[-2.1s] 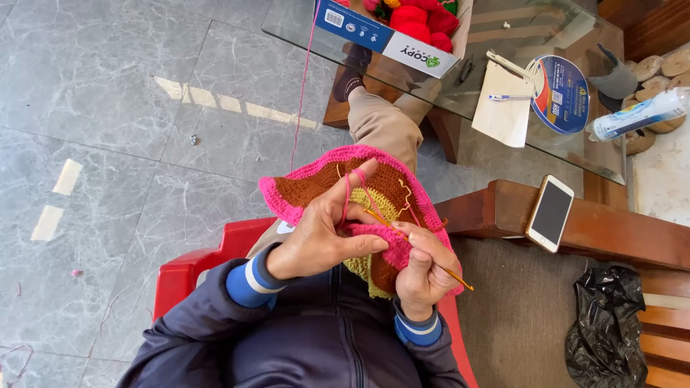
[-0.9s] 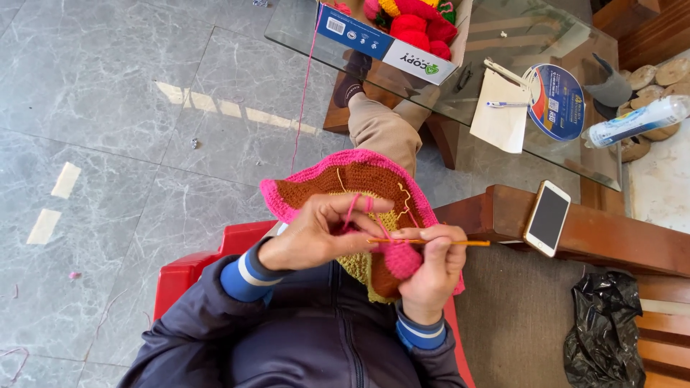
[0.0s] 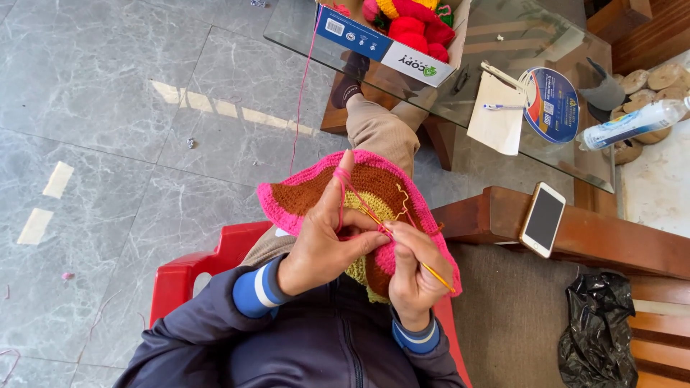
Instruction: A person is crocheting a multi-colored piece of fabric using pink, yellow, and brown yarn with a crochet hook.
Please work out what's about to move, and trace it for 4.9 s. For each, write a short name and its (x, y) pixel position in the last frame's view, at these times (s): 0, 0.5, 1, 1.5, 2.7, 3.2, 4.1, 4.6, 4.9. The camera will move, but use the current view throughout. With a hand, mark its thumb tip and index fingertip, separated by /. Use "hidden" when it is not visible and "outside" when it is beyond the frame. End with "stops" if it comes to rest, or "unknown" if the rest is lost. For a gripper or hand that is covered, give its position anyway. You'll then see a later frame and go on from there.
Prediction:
orange crochet hook: (410, 251) (427, 266) (435, 275) (427, 276) (438, 259) (434, 239) (444, 250) (404, 273) (416, 272)
pink yarn strand: (342, 179) (344, 171) (350, 176) (350, 177) (364, 196) (362, 188) (360, 194) (353, 187) (354, 191)
left hand: (388, 236)/(344, 153) (377, 242)/(355, 149) (376, 239)/(371, 157) (379, 238)/(367, 158) (366, 249)/(391, 197) (374, 245)/(381, 178) (371, 239)/(383, 190) (380, 229)/(377, 178) (376, 235)/(380, 190)
right hand: (402, 244)/(395, 233) (423, 266)/(416, 251) (436, 274)/(433, 260) (428, 278)/(427, 263) (448, 255)/(435, 254) (438, 234)/(424, 231) (459, 248)/(441, 241) (383, 252)/(388, 244) (401, 268)/(400, 250)

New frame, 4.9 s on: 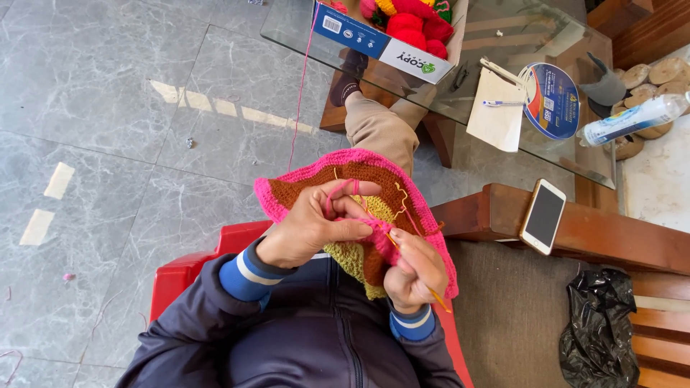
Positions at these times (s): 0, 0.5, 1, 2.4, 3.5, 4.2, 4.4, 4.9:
orange crochet hook: (415, 269) (422, 242) (429, 229) (432, 251) (394, 244) (431, 254) (428, 260) (420, 263)
pink yarn strand: (353, 189) (359, 200) (338, 189) (333, 164) (338, 169) (334, 165) (335, 168) (338, 171)
left hand: (375, 233)/(379, 188) (378, 243)/(385, 202) (361, 202)/(346, 202) (361, 231)/(352, 145) (375, 236)/(358, 151) (361, 227)/(359, 150) (359, 228)/(365, 157) (366, 232)/(365, 156)
right hand: (400, 266)/(399, 247) (426, 241)/(410, 231) (451, 222)/(435, 222) (440, 256)/(425, 239) (380, 248)/(380, 230) (429, 254)/(425, 235) (425, 261)/(422, 245) (417, 264)/(411, 250)

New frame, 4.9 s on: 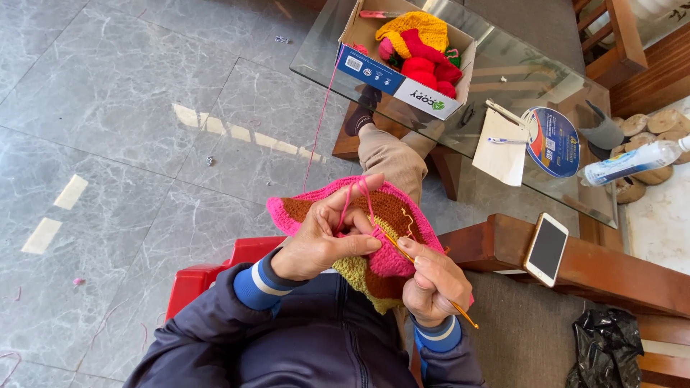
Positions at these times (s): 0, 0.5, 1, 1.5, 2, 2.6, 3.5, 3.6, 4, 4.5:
orange crochet hook: (428, 276) (437, 284) (438, 269) (437, 261) (409, 228) (428, 236) (404, 249) (403, 253) (428, 229) (431, 258)
pink yarn strand: (357, 188) (361, 195) (364, 201) (360, 197) (367, 199) (358, 193) (344, 176) (348, 180) (356, 184) (347, 184)
left hand: (379, 243)/(382, 176) (371, 239)/(389, 189) (369, 244)/(391, 202) (366, 242)/(385, 195) (391, 244)/(391, 191) (381, 231)/(386, 191) (382, 241)/(350, 157) (382, 248)/(357, 161) (376, 262)/(378, 169) (372, 239)/(367, 168)
right hand: (425, 277)/(420, 264) (438, 289)/(431, 272) (440, 272)/(435, 257) (443, 263)/(429, 254) (421, 223)/(407, 224) (426, 230)/(411, 230) (397, 251)/(391, 236) (400, 251)/(392, 239) (448, 218)/(431, 222) (425, 253)/(417, 241)

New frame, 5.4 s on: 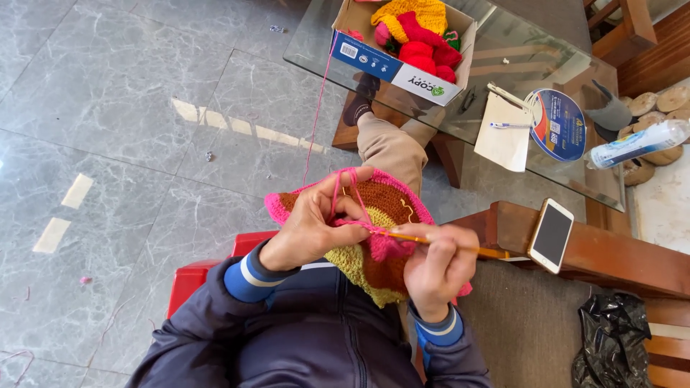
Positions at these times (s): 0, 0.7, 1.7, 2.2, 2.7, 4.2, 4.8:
orange crochet hook: (437, 242) (392, 238) (453, 231) (422, 242) (427, 243) (442, 251) (413, 231)
pink yarn strand: (347, 178) (341, 177) (336, 191) (342, 174) (353, 179) (357, 194) (352, 182)
left hand: (370, 233)/(369, 168) (378, 235)/(359, 160) (350, 203)/(348, 208) (366, 244)/(355, 146) (386, 259)/(364, 159) (362, 249)/(385, 193) (373, 239)/(376, 173)
right hand: (453, 235)/(440, 240) (380, 245)/(380, 228) (474, 220)/(455, 224) (436, 232)/(419, 236) (446, 244)/(429, 237) (459, 254)/(439, 247) (403, 234)/(402, 223)

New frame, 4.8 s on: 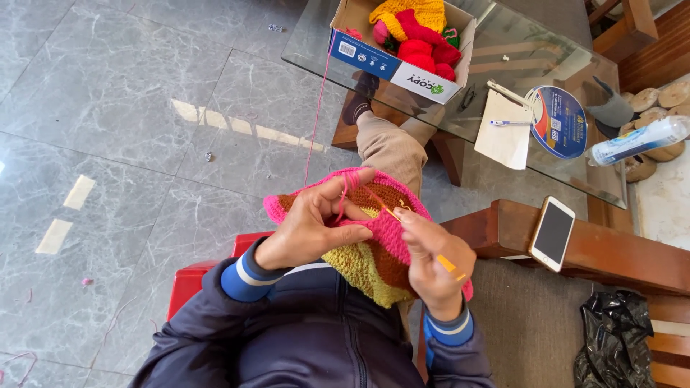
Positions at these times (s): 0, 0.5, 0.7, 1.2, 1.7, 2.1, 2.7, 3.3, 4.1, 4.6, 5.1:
orange crochet hook: (412, 230) (426, 223) (436, 227) (389, 257) (439, 257) (408, 247) (398, 240) (408, 241) (426, 262) (424, 265) (417, 266)
pink yarn strand: (349, 181) (353, 197) (353, 197) (349, 189) (348, 202) (339, 178) (337, 176) (344, 179) (340, 177) (347, 189) (341, 178)
left hand: (372, 238)/(373, 171) (369, 245)/(382, 199) (369, 244)/(382, 199) (376, 231)/(374, 178) (364, 236)/(358, 230) (381, 236)/(350, 161) (377, 240)/(351, 160) (379, 240)/(364, 162) (364, 239)/(365, 161) (376, 240)/(375, 173) (378, 246)/(359, 160)
right hand: (402, 233)/(401, 222) (447, 214)/(428, 218) (454, 223)/(434, 223) (377, 252)/(374, 246) (445, 252)/(433, 249) (408, 249)/(400, 235) (389, 246)/(384, 231) (410, 240)/(401, 234) (421, 267)/(414, 248) (413, 272)/(412, 252) (403, 267)/(400, 248)

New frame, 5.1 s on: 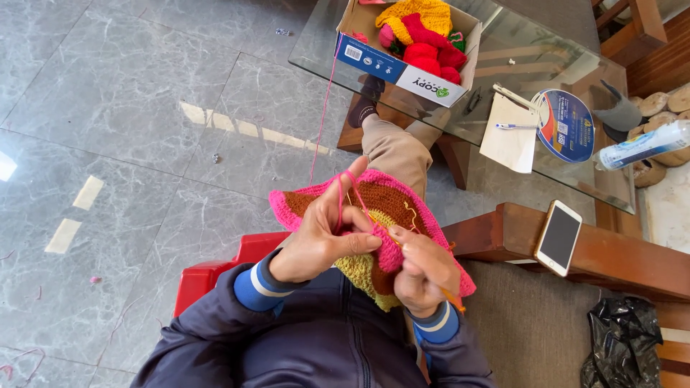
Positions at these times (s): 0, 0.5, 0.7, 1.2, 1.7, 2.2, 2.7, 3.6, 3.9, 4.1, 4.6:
orange crochet hook: (420, 267) (398, 246) (403, 253) (433, 271) (437, 272) (419, 229) (430, 234) (443, 239) (390, 242) (405, 260) (429, 241)
pink yarn strand: (346, 179) (343, 182) (348, 180) (344, 180) (356, 194) (354, 189) (355, 183) (346, 187) (340, 181) (343, 186) (349, 190)
left hand: (383, 246)/(364, 161) (386, 241)/(358, 163) (381, 246)/(365, 163) (360, 235)/(375, 168) (366, 244)/(387, 191) (386, 244)/(385, 177) (377, 230)/(380, 172) (377, 227)/(378, 175) (376, 217)/(366, 167) (372, 225)/(373, 176) (376, 228)/(377, 180)
right hand: (407, 268)/(405, 249) (383, 245)/(382, 234) (394, 257)/(392, 243) (432, 275)/(422, 260) (436, 275)/(424, 264) (430, 226)/(414, 225) (422, 225)/(414, 216) (454, 235)/(439, 232) (378, 237)/(377, 234) (391, 256)/(392, 244) (437, 235)/(421, 233)

